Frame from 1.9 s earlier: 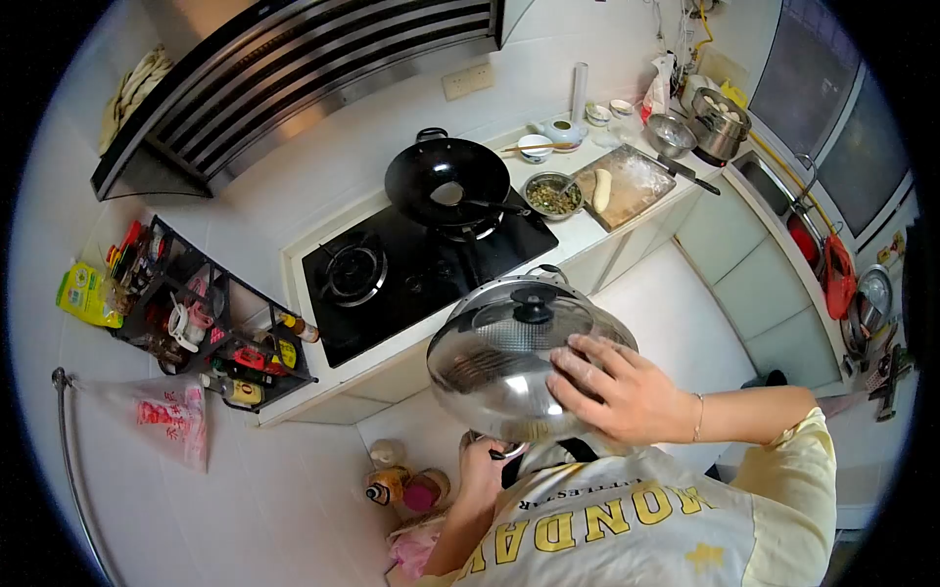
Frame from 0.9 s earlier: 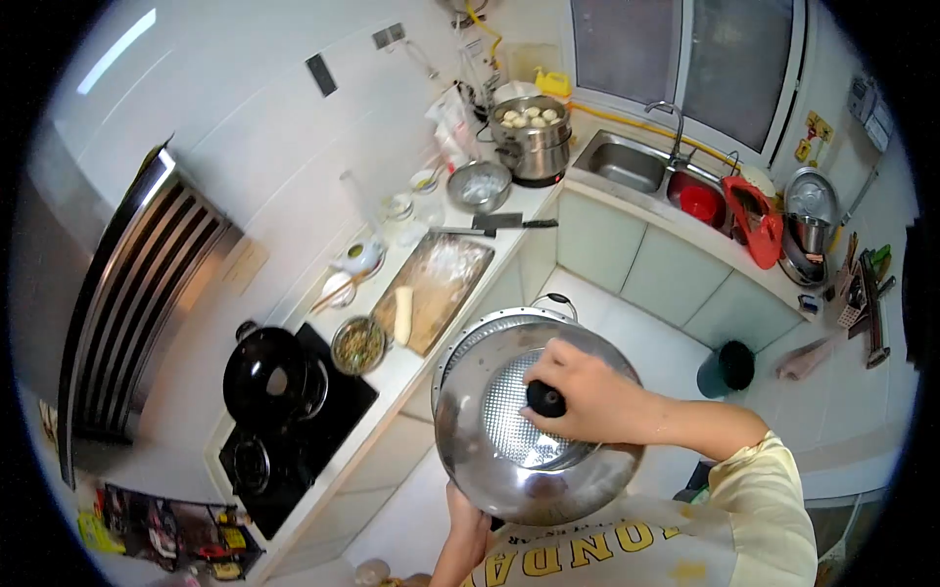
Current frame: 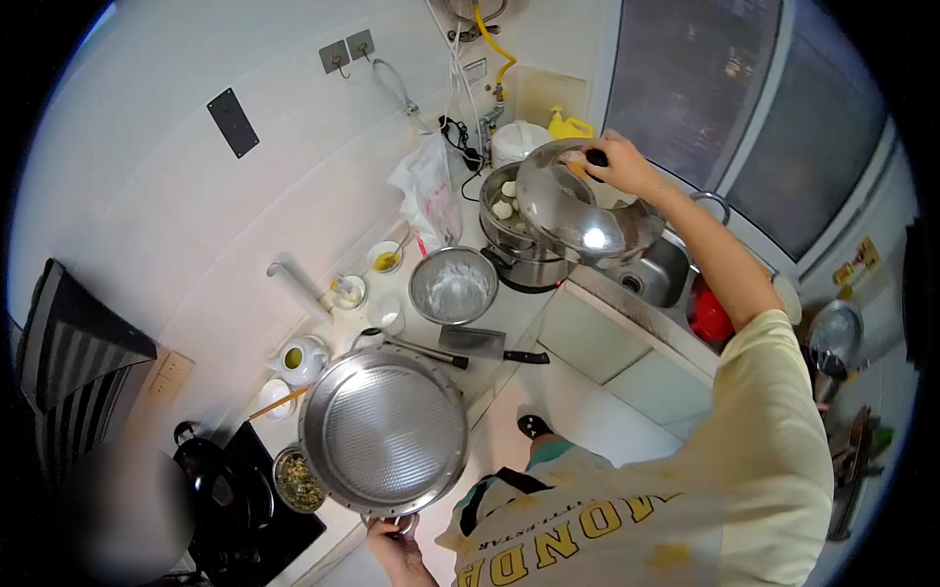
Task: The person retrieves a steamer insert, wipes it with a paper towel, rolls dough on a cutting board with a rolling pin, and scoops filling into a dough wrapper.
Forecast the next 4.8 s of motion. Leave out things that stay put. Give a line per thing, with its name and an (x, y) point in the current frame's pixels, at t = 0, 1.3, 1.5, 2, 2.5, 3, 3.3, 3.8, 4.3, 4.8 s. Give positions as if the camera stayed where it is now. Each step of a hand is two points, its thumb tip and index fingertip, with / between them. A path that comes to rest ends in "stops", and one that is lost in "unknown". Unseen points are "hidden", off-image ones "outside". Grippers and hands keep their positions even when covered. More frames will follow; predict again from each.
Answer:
perforated steel steamer insert: (383, 431) (375, 490) (372, 492) (362, 508) (367, 525) (361, 538) (347, 528) (350, 508) (349, 507) (368, 532)
domed steel lid with black knob: (589, 201) (539, 195) (538, 195) (534, 197) (533, 196) (538, 193) stops
left hand: (391, 525)/(384, 500) (449, 553)/(437, 549) (435, 551)/(434, 554) (433, 572)/(419, 561) (438, 579)/(433, 578) outside/(418, 586) (408, 586)/(406, 583) (379, 576)/(384, 561) (401, 566)/(392, 562) (433, 586)/outside
right hand: (586, 167)/(589, 152) (536, 162)/(535, 153) (533, 162)/(533, 153) (523, 166)/(522, 157) (523, 168)/(524, 158) (529, 160)/(530, 151) (531, 163)/(533, 154) (530, 164)/(534, 156) (522, 159)/(541, 147) (543, 135)/(546, 118)

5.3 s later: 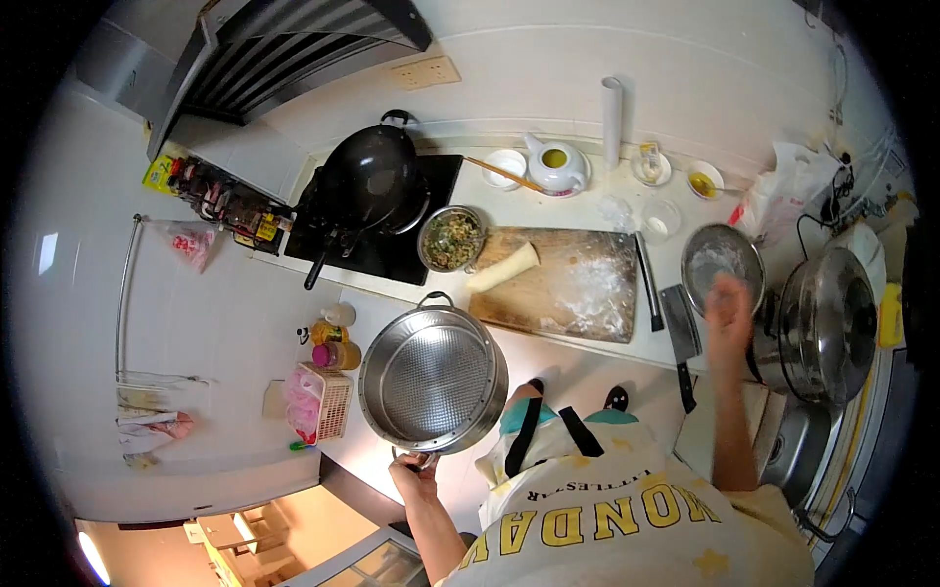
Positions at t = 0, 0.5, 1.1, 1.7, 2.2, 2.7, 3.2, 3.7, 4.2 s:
perforated steel steamer insert: (432, 380) (386, 299) (332, 280) (228, 296) (221, 283) (227, 284) (220, 293) (234, 266) (339, 200)
black wok with spatula: (366, 178) (366, 178) (366, 178) (362, 181) (332, 182) (296, 179) (285, 191) (299, 188) (301, 188)
left hand: (413, 461)/(409, 459) (341, 355)/(352, 341) (286, 330)/(291, 324) (229, 352)/(230, 343) (215, 328)/(219, 323) (212, 328)/(211, 332) (206, 335)/(211, 333) (214, 314)/(220, 314) (300, 249)/(301, 246)
right hand: (715, 296)/(722, 279) (502, 264)/(509, 262) (464, 237)/(462, 243) (303, 269)/(317, 262) (275, 251)/(280, 248) (253, 257)/(259, 252) (257, 254)/(261, 252) (270, 259)/(284, 258) (394, 308)/(404, 308)

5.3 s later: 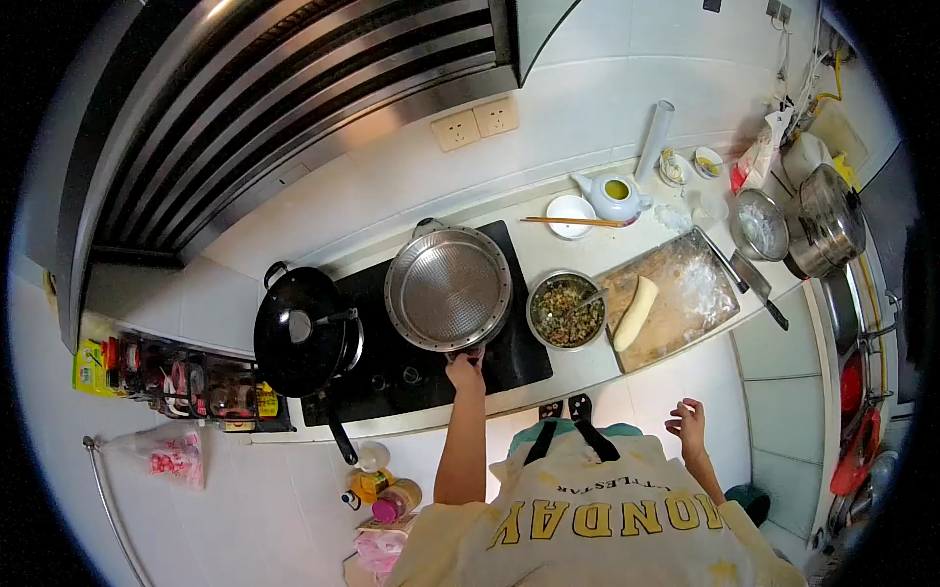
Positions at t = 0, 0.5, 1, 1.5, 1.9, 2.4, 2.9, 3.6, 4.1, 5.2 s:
cleaver with black handle: (755, 283) (755, 283) (755, 283) (755, 282) (752, 281) (745, 282) (683, 300) (672, 297) (672, 297) (768, 290)
long log of dough: (634, 314) (634, 314) (634, 314) (645, 301) (666, 291) (657, 300) (651, 310) (645, 312) (647, 311) (653, 278)
left hand: (469, 356)/(455, 343) (461, 360)/(454, 362) (635, 347)/(629, 322) (655, 313)/(647, 290) (671, 301)/(662, 282) (659, 310)/(656, 285) (664, 310)/(659, 287) (666, 308)/(658, 293) (667, 306)/(661, 291) (685, 300)/(688, 284)
right hand: (681, 405)/(684, 402) (688, 402)/(697, 390) (704, 310)/(709, 300) (771, 312)/(776, 297) (768, 307)/(769, 300) (754, 319)/(759, 317) (698, 322)/(702, 319) (692, 332)/(699, 333) (691, 333)/(697, 332) (775, 315)/(783, 312)

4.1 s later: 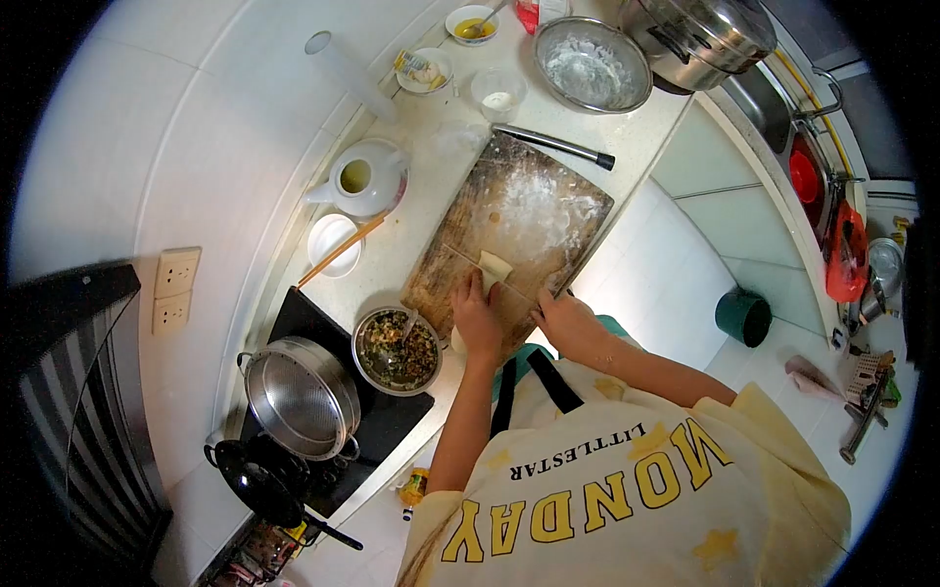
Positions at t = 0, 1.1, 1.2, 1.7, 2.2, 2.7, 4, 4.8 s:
cleaver with black handle: (493, 276) (642, 154) (632, 147) (609, 138) stops
long log of dough: (476, 301) (452, 278) stops
small dough piece / round wrapper: (495, 266) (506, 263) (506, 256) (523, 223) (525, 219) (514, 224) (516, 239) (535, 239)
steel rolling pin with black end: (554, 145) (554, 145) (554, 145) (554, 145) (554, 145) (554, 145) (548, 144) (549, 195)
left hand: (494, 287)/(477, 272) (511, 271)/(505, 249) (507, 272)/(499, 253) (533, 228)/(519, 219) (550, 246)/(535, 214) (533, 226)/(519, 215) (553, 262)/(530, 233) (543, 253)/(527, 240)
right hand: (539, 317)/(548, 306) (670, 186)/(680, 175) (663, 173)/(671, 161) (637, 157)/(640, 132) (499, 103)/(491, 101) (516, 116)/(513, 113) (577, 157)/(570, 135) (586, 200)/(573, 179)

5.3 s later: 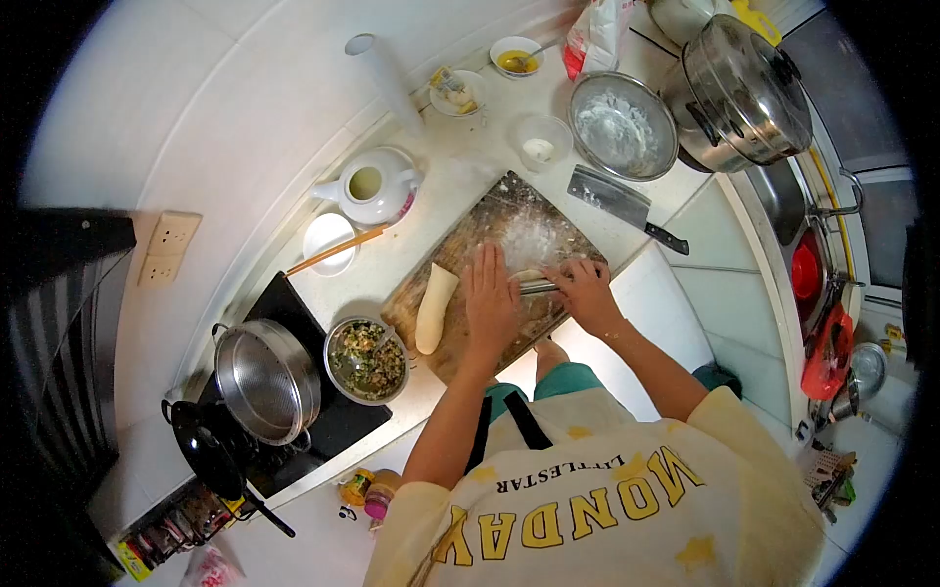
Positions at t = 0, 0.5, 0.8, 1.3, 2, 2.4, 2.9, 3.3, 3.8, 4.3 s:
steel rolling pin with black end: (538, 286) (544, 267) (544, 293) (546, 299) (550, 271) (546, 292) (549, 298) (546, 271) (547, 239) (574, 222)
left hand: (511, 279)/(498, 248) (516, 245)/(494, 215) (533, 306)/(510, 272) (518, 272)/(511, 272) (524, 251)/(516, 220) (523, 304)/(508, 270) (525, 276)/(526, 253) (528, 277)/(521, 243) (502, 219)/(476, 191) (531, 264)/(530, 242)
right hand: (558, 295)/(549, 270) (552, 245)/(560, 214) (557, 300)/(567, 269) (573, 301)/(566, 284) (549, 273)/(554, 244) (542, 319)/(554, 286) (562, 310)/(558, 288) (553, 284)/(556, 252) (559, 236)/(568, 210) (606, 258)/(612, 239)

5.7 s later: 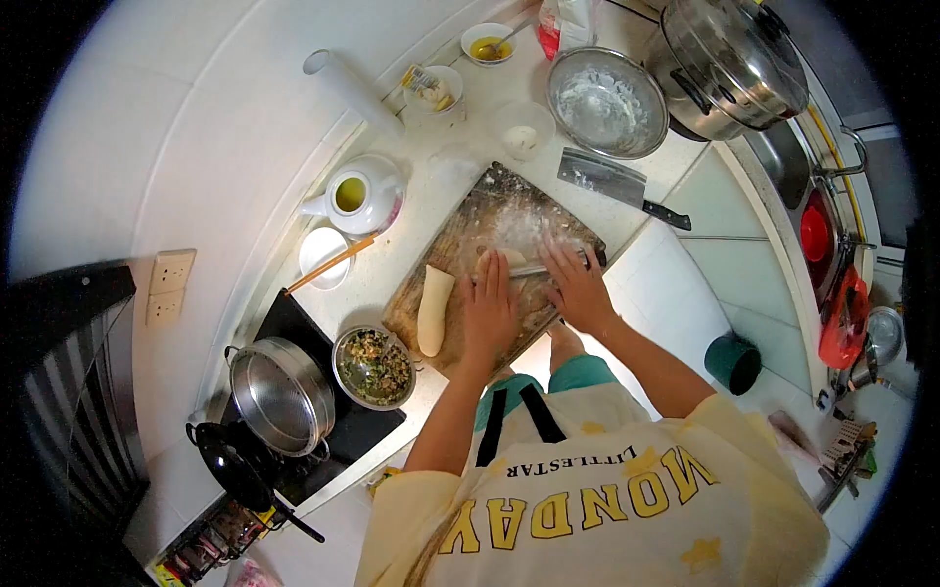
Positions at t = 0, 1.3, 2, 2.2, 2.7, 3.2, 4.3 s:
small dough piece / round wrapper: (504, 264) (447, 362) (395, 423) (391, 436) (385, 456) (396, 426) (374, 419)
steel rolling pin with black end: (539, 267) (575, 209) stops
metal spoon: (385, 352) (385, 352) (385, 352) (383, 353) (371, 372) (403, 368) (396, 354)
left hand: (513, 292)/(504, 257) (434, 374)/(429, 351) (386, 426)/(387, 412) (392, 439)/(385, 426) (382, 450)/(380, 442) (400, 428)/(390, 417) (385, 429)/(367, 408)
right hand: (546, 290)/(544, 253) (478, 319)/(474, 303) (407, 390)/(407, 376) (381, 355)/(382, 338) (359, 396)/(360, 389) (408, 396)/(401, 388) (406, 371)/(408, 372)

